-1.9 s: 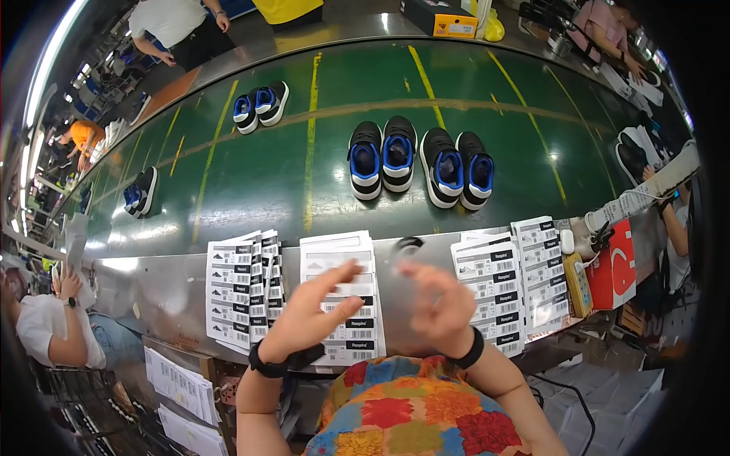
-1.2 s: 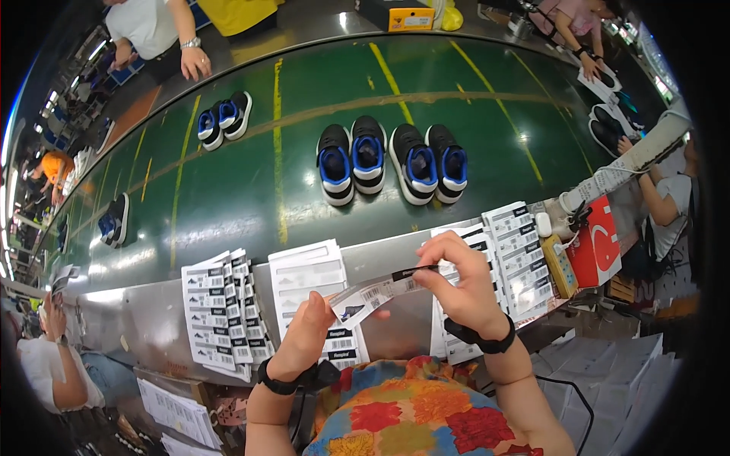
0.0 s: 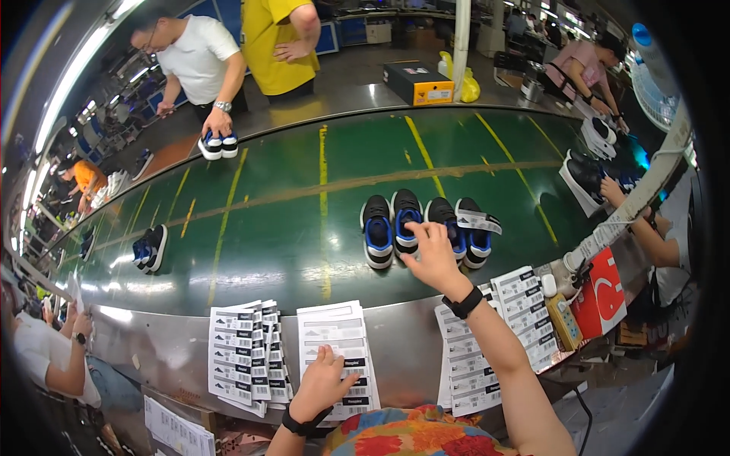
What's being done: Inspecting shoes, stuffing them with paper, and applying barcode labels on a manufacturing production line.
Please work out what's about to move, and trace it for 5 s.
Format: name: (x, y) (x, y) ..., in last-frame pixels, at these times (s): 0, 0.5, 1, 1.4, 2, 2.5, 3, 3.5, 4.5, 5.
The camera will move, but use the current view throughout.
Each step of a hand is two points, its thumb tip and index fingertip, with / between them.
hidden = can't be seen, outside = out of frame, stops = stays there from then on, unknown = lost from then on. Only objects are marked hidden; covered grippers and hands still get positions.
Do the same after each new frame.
black sneaker with blue lining: (378, 231) (390, 237) (381, 348) (360, 362) (360, 364) (375, 353) (392, 348) (399, 339) (403, 345) (403, 334)
black sneaker with blue lining: (407, 221) (419, 224) (418, 337) (421, 341) (424, 344) (451, 351) (429, 354) (428, 348) (431, 351) (444, 349)
left hand: (356, 375)/(340, 360) (367, 375)/(365, 358) (380, 375)/(362, 343) (351, 382)/(368, 369) (334, 367)/(381, 374) (356, 372)/(344, 347) (381, 381)/(383, 350) (394, 362)/(397, 341) (406, 361)/(403, 342) (406, 315)/(402, 317)
right hand: (406, 257)/(408, 227) (397, 267)/(405, 246) (400, 405)/(404, 385) (441, 374)/(449, 360) (439, 363)/(446, 331) (450, 376)/(440, 360) (442, 379)/(448, 348) (434, 353)/(440, 343) (437, 348)/(442, 335) (428, 307)/(429, 312)

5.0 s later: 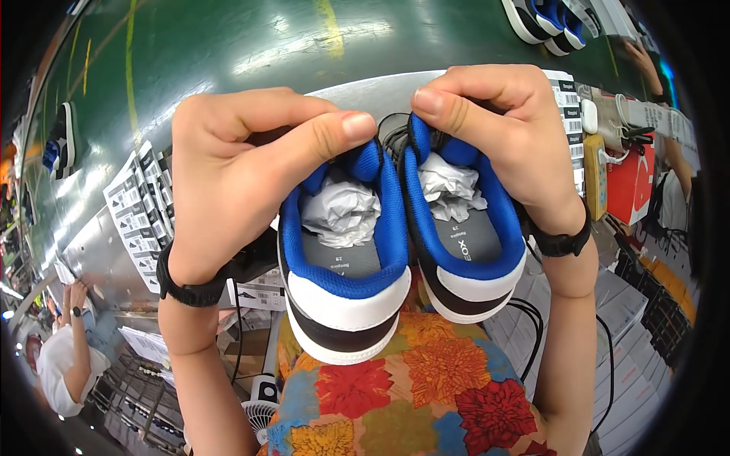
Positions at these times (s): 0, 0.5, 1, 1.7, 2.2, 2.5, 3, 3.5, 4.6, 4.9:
black sneaker with blue lining: (342, 245) (324, 164) (327, 210) (274, 147) (290, 119) (282, 52) outside stops
black sneaker with blue lining: (456, 222) (400, 144) (415, 200) (428, 131) (463, 123) (432, 45) outside stops
barcode label sheets: (260, 291) (260, 291) (260, 291) (260, 291) (260, 291) (260, 291) (224, 306) (191, 445) hidden hidden
barcode label: hidden hidden hidden hidden hidden hidden (270, 248) (265, 222) (322, 272) (306, 275)
left hand: (355, 129)/(347, 132) (360, 225)/(348, 190) (312, 283)/(277, 156) (268, 270)/(219, 105) (268, 139)/(289, 96) (230, 81)/(266, 49) (249, 194)/(227, 160) (233, 223)/(233, 198) (327, 324)/(312, 292) (345, 324)/(329, 281)
right hand: (414, 105)/(413, 114) (419, 188)/(430, 154) (453, 242)/(464, 170) (480, 191)/(502, 106) (491, 146)/(453, 85) (484, 88)/(437, 43) (333, 172)/(354, 142) (307, 122)/(317, 78) (444, 224)/(513, 143) (438, 254)/(456, 186)

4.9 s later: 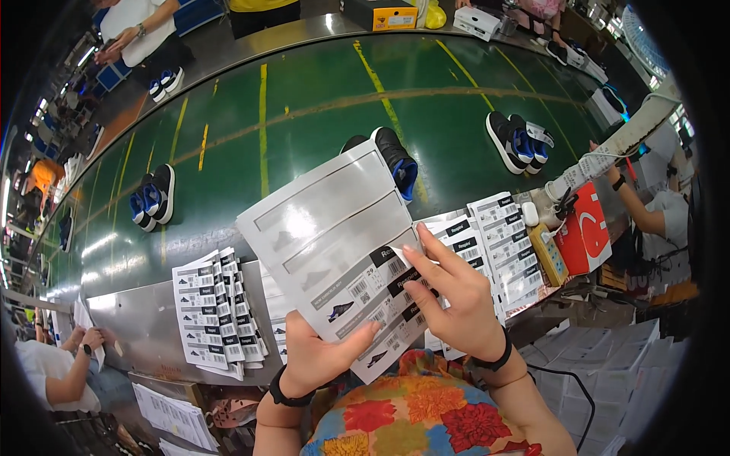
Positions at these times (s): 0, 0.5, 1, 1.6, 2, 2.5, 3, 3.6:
black sneaker with blue lining: (396, 162) (396, 162) (396, 162) (396, 162) (396, 162) (396, 162) (396, 162) (468, 152)
barcode label sheets: (340, 260) (337, 262) (340, 258) (335, 257) (337, 260) (295, 293) (298, 309) (300, 308)
barcode label: (357, 290) (333, 287) (339, 284) (344, 282) (347, 279) (493, 189) (446, 160) (442, 135)
left hand: (372, 324)/(365, 301) (365, 317)/(357, 297) (361, 311)/(358, 290) (356, 301)/(352, 280) (356, 303)/(352, 285) (287, 320)/(285, 299) (282, 327)/(258, 301) (315, 335)/(300, 298)
right hand: (411, 285)/(407, 248) (412, 292)/(406, 265) (445, 288)/(430, 272) (455, 305)/(440, 283) (455, 300)/(441, 281) (481, 180)/(482, 172) (454, 162)/(472, 161) (431, 195)/(429, 180)

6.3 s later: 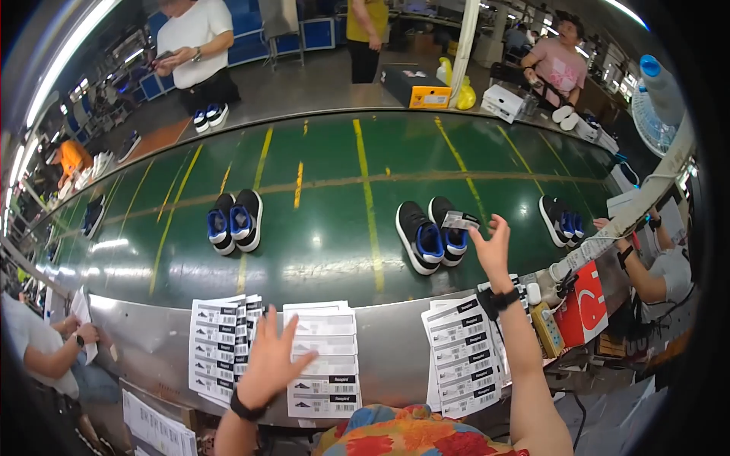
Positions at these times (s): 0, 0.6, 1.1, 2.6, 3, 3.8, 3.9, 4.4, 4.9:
black sneaker with blue lining: (221, 223) (230, 232) (373, 332) (370, 338) (369, 344) (355, 340) (344, 349) (362, 351) (362, 351)
black sneaker with blue lining: (245, 220) (255, 227) (405, 322) (396, 329) (395, 330) (389, 340) (377, 350) (415, 347) (415, 347)
left hand: (310, 357)/(287, 318) (253, 249)/(242, 245) (405, 410)/(397, 393) (377, 385)/(373, 368) (376, 390)/(368, 372) (402, 386)/(397, 350) (400, 389)/(396, 347) (393, 344)/(403, 319) (411, 345)/(430, 331)
right hand: (464, 232)/(486, 217) (444, 357)/(460, 325) (398, 389)/(424, 340) (426, 380)/(420, 356) (424, 381)/(419, 357) (428, 379)/(418, 368) (423, 378)/(413, 368) (392, 378)/(381, 339) (375, 409)/(362, 359)

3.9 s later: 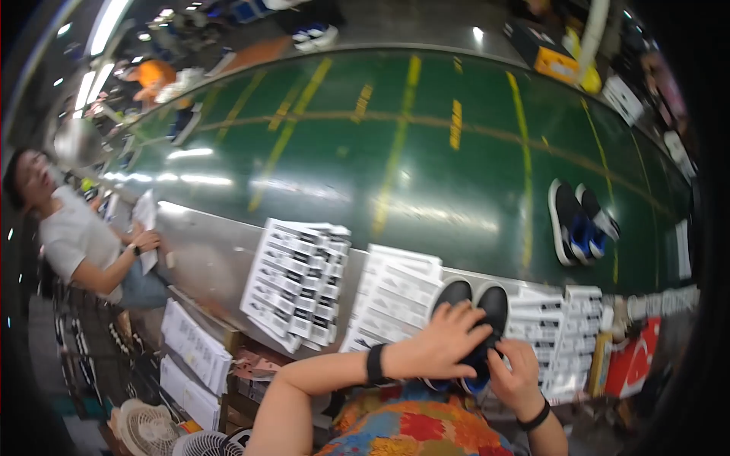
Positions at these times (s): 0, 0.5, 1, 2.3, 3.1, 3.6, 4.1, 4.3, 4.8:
black sneaker with blue lining: (448, 313) (468, 324) (468, 324) (468, 324) (459, 339) (462, 337) (481, 344) stops
black sneaker with blue lining: (486, 331) (563, 365) (563, 365) (513, 341) (512, 334) (512, 330) (535, 329) (537, 322) (528, 329)
left hand: (470, 370)/(489, 326) (490, 323)/(509, 300) (513, 335)/(529, 325) (500, 335)/(507, 319) (431, 367)/(451, 325) (451, 368)/(462, 356) (488, 320)/(483, 313) (491, 312)/(488, 305) (496, 310)/(486, 308)
right hand: (494, 367)/(493, 354) (478, 361)/(493, 319) (444, 387)/(465, 333) (501, 390)/(498, 390) (495, 372)/(508, 350) (488, 366)/(495, 351) (515, 320)/(515, 318) (518, 308)/(514, 311) (517, 316)/(521, 313)

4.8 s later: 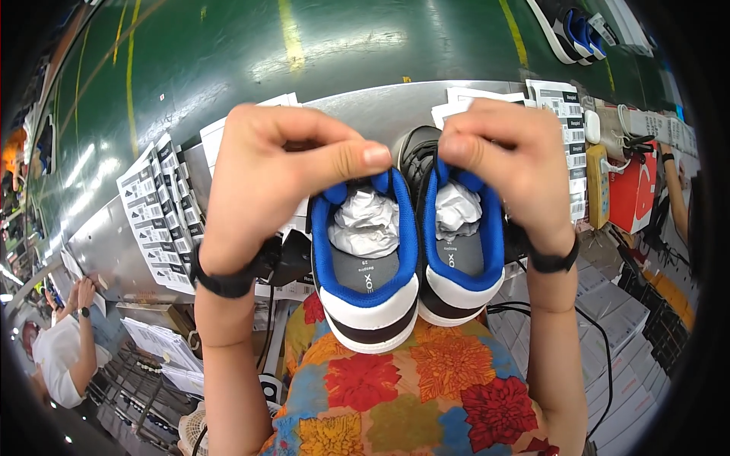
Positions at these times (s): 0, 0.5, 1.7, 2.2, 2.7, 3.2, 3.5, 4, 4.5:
barcode label sheets: (277, 209) (277, 209) (277, 209) (277, 209) (277, 209) (284, 230) (263, 215) (296, 162) (266, 180)
black sneaker with blue lining: (363, 245) (350, 191) (288, 91) (315, 133) (258, 43) (275, 35) stops
black sneaker with blue lining: (454, 228) (418, 177) (502, 127) (448, 65) (403, 26) (375, 22) stops
left hand: (383, 158)/(368, 159) (338, 230)/(313, 177) (273, 203)/(245, 137) (292, 194)/(286, 136) (245, 82)/(241, 55) (253, 228)/(229, 197) (249, 261)/(244, 243) (323, 289)/(299, 236) (330, 286)/(220, 207)
right hand: (437, 152)/(443, 145) (437, 220)/(450, 167) (469, 222)/(468, 155) unknown

